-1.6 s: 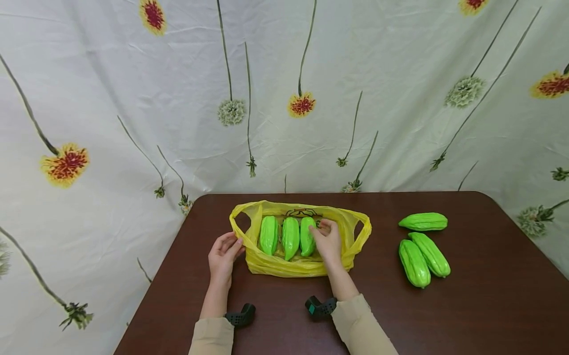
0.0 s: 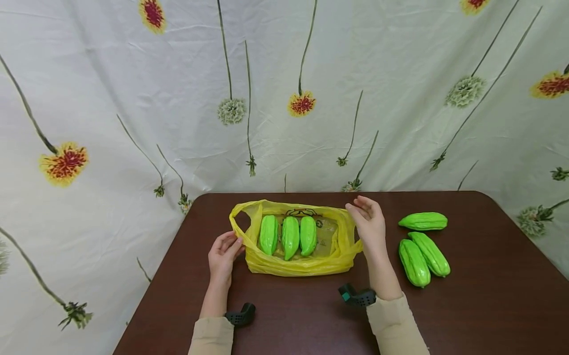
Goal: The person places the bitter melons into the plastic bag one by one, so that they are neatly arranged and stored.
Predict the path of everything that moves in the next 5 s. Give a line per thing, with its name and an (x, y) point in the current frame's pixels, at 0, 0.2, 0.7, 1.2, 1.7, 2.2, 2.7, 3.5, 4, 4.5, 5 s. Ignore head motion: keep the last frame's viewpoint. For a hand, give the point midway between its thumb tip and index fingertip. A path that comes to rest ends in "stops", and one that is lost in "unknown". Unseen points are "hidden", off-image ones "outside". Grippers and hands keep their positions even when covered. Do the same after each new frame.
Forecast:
green bitter melon: (430, 253) (430, 253) (430, 253) (430, 253) (430, 253) (430, 253) (430, 253) (430, 254) (430, 253) (430, 247) (430, 241)
right hand: (342, 201) (348, 200) (367, 201) (389, 204) (406, 209) (418, 217) (422, 226) (419, 235) (419, 234) (423, 227) (423, 219)

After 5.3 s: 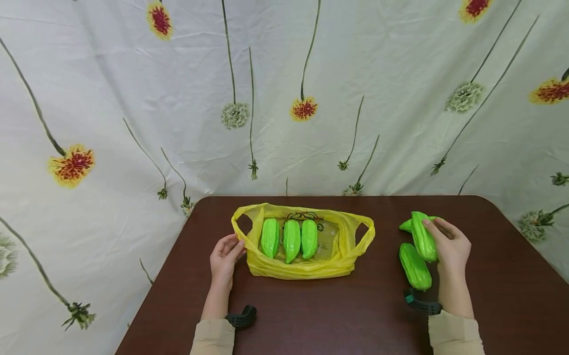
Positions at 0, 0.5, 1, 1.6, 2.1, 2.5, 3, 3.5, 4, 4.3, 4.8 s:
green bitter melon: (424, 237) (409, 231) (391, 227) (363, 223) (345, 223) (333, 227) (329, 231) (327, 235) (328, 237) stops
right hand: (418, 217) (403, 211) (385, 207) (357, 204) (338, 204) (325, 209) (322, 213) (319, 217) (321, 219) (322, 219) (324, 215)

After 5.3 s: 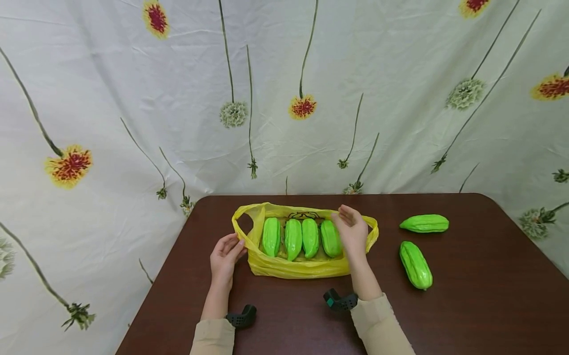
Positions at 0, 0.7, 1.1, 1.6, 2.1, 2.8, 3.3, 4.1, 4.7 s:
right hand: (326, 209) (348, 202) (364, 201) (382, 206) (401, 215) (408, 228) (402, 237) (400, 238) (399, 230)

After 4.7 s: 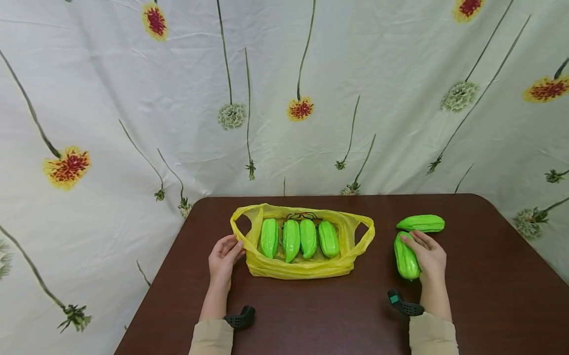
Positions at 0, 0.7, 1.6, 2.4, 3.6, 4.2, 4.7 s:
green bitter melon: (406, 255) (395, 241) (336, 215) (295, 221) (280, 230) (280, 233) (280, 235)
right hand: (396, 230) (386, 215) (329, 190) (285, 197) (270, 207) (269, 212) (274, 213)

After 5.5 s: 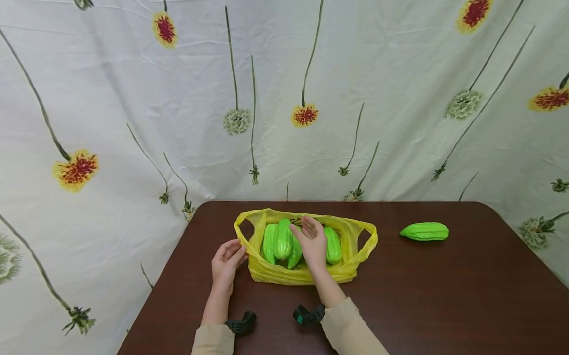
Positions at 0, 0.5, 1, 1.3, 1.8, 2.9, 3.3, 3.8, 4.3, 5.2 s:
right hand: (287, 220) (298, 220) (320, 213) (336, 209) (363, 206) (404, 218) (410, 225) (412, 230) (415, 227) (415, 224)

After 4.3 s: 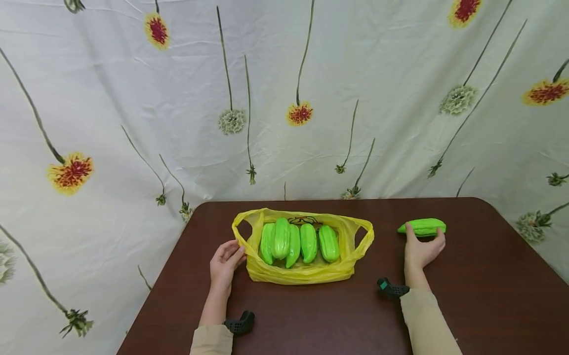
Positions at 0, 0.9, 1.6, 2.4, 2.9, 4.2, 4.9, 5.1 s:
green bitter melon: (423, 227) (422, 224) (421, 225) (408, 221) (398, 212) (339, 208) (314, 213) (311, 216)
right hand: (412, 224) (413, 221) (412, 222) (403, 218) (392, 208) (334, 205) (309, 210) (305, 212)

